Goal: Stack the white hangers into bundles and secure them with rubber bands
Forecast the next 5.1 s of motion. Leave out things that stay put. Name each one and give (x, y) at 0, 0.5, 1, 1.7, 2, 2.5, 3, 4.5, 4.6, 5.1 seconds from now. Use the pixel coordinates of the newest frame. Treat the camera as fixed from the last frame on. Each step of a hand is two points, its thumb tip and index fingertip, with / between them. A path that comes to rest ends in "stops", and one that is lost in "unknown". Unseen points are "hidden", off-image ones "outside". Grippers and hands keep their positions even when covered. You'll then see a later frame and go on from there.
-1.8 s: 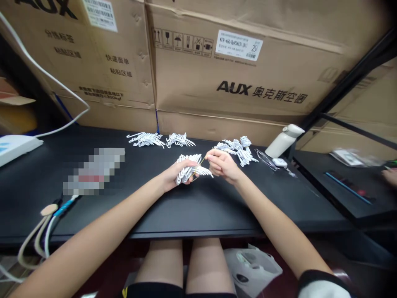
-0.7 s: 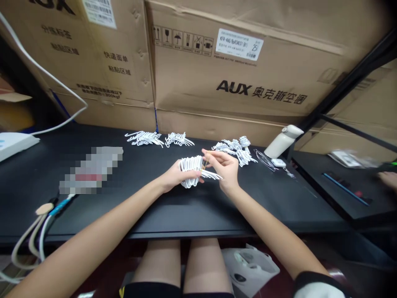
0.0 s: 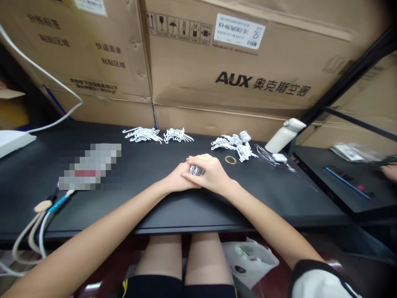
banded bundle of white hangers: (197, 171) (197, 168) (198, 165) (191, 168) (191, 165) (192, 163) (191, 160) (186, 164) (186, 163) (187, 156)
left hand: (203, 183)/(206, 169) (204, 183)/(195, 167) (204, 174)/(201, 164) (195, 180)/(197, 167) (195, 174)/(198, 164) (197, 168)/(197, 161) (197, 164)/(197, 158) (189, 152)/(189, 161) (188, 152)/(189, 160) (186, 146)/(192, 153)
right hand: (184, 176)/(186, 168) (191, 174)/(191, 170) (213, 144)/(211, 148) (207, 159)/(204, 163) (206, 163)/(203, 161) (202, 166)/(203, 162) (204, 162)/(202, 161) (196, 170)/(204, 175) (196, 171)/(207, 177) (205, 154)/(205, 156)

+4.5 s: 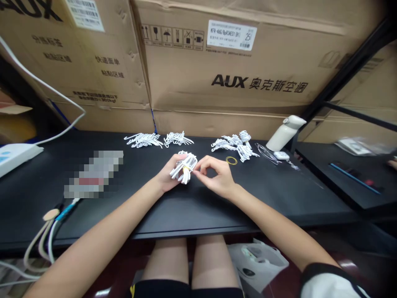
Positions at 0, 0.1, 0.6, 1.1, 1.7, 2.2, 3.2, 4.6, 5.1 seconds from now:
banded bundle of white hangers: (185, 167) (185, 167) (187, 159) (191, 157) (197, 150) (237, 136) (237, 141) stops
left hand: (188, 156)/(189, 164) (188, 155)/(189, 163) (185, 149)/(192, 156) (193, 160)/(196, 152) (190, 156)/(191, 150) (191, 154)/(192, 156) (191, 156)/(190, 157) (180, 149)/(175, 138) (182, 151)/(183, 139)
right hand: (195, 173)/(204, 178) (196, 174)/(207, 179) (204, 157)/(205, 158) (201, 156)/(201, 156) (208, 150)/(207, 149) (245, 136)/(245, 137) (239, 148)/(242, 151) (192, 156)/(190, 152) (187, 143)/(184, 144)

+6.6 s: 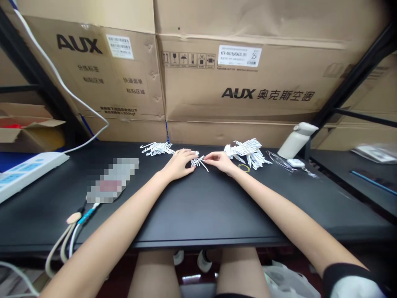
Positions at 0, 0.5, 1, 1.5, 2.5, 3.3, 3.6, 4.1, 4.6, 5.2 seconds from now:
small stack of white hangers: (200, 161) (201, 160) (201, 162) (218, 163) (185, 159) (189, 162) (191, 162) (192, 162) (191, 164) (192, 165)
left hand: (195, 167)/(200, 157) (198, 168)/(199, 159) (196, 164)/(201, 160) (201, 165)/(205, 158) (192, 156)/(193, 153) (195, 160)/(198, 159) (195, 160)/(197, 157) (197, 158)/(198, 156) (197, 161)/(199, 164) (200, 160)/(201, 165)
right hand: (204, 161)/(204, 161) (205, 163)/(205, 163) (205, 167)/(206, 164) (223, 166)/(223, 166) (212, 165)/(212, 167) (206, 165)/(207, 169) (209, 162)/(209, 165) (207, 164)/(207, 168) (204, 168)/(205, 170) (203, 169)/(203, 171)

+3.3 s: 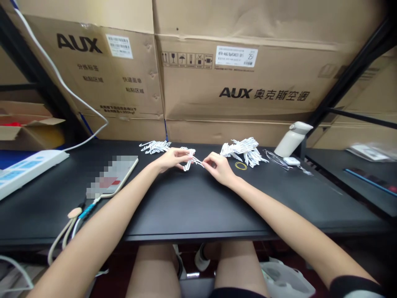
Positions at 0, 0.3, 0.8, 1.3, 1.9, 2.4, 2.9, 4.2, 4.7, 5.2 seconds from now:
left hand: (193, 158)/(195, 156) (193, 157)/(195, 155) (194, 156)/(196, 154) (195, 158)/(197, 162) (197, 158)/(199, 163) (197, 156)/(198, 162) (198, 155)/(199, 163) (183, 144)/(185, 153) (185, 146)/(187, 155) unknown
right hand: (204, 163)/(204, 166) (206, 159)/(207, 163) (204, 162)/(205, 165) (202, 165)/(203, 167) (200, 166)/(200, 168) (200, 169)/(198, 171) (199, 171)/(197, 172) (199, 172)/(197, 165) (202, 169)/(201, 163) (199, 172)/(199, 161)

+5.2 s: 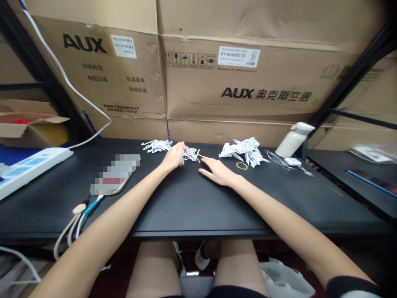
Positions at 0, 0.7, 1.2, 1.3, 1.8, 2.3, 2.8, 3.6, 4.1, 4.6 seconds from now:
small stack of white hangers: (184, 157) (186, 156) (188, 157) (189, 157) (195, 161) (192, 165) (193, 163) (194, 162) (188, 153) (180, 146)
small white hanger: (198, 154) (210, 159) (205, 152) (202, 155) hidden hidden hidden hidden hidden hidden
right hand: (200, 171)/(200, 160) (217, 162)/(215, 164) (209, 157)/(210, 160) (206, 160)/(207, 163) (200, 165)/(201, 169) (199, 167)/(200, 170) (201, 166)/(200, 168) (201, 166)/(200, 169) (201, 166)/(200, 162) (200, 172)/(200, 165)

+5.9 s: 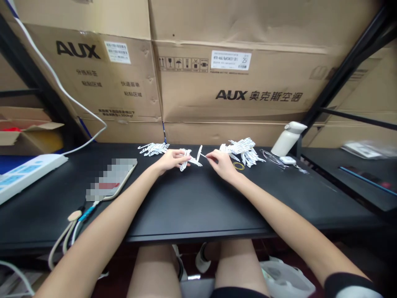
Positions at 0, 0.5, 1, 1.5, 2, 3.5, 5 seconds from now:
small stack of white hangers: (184, 160) (188, 161) (189, 162) (189, 163) (190, 163) (177, 149) (187, 160)
small white hanger: (200, 154) (193, 159) hidden hidden hidden hidden hidden
left hand: (192, 159)/(192, 158) (195, 160)/(193, 161) (194, 161)/(194, 160) (195, 161)/(195, 162) (196, 162)/(196, 162) (180, 146)/(180, 142) (192, 163)/(194, 156)
right hand: (209, 158)/(205, 159) (203, 162)/(201, 164) (201, 164)/(200, 166) (200, 165)/(200, 168) (199, 165)/(198, 171) (207, 163)/(207, 164) (205, 160)/(205, 162)

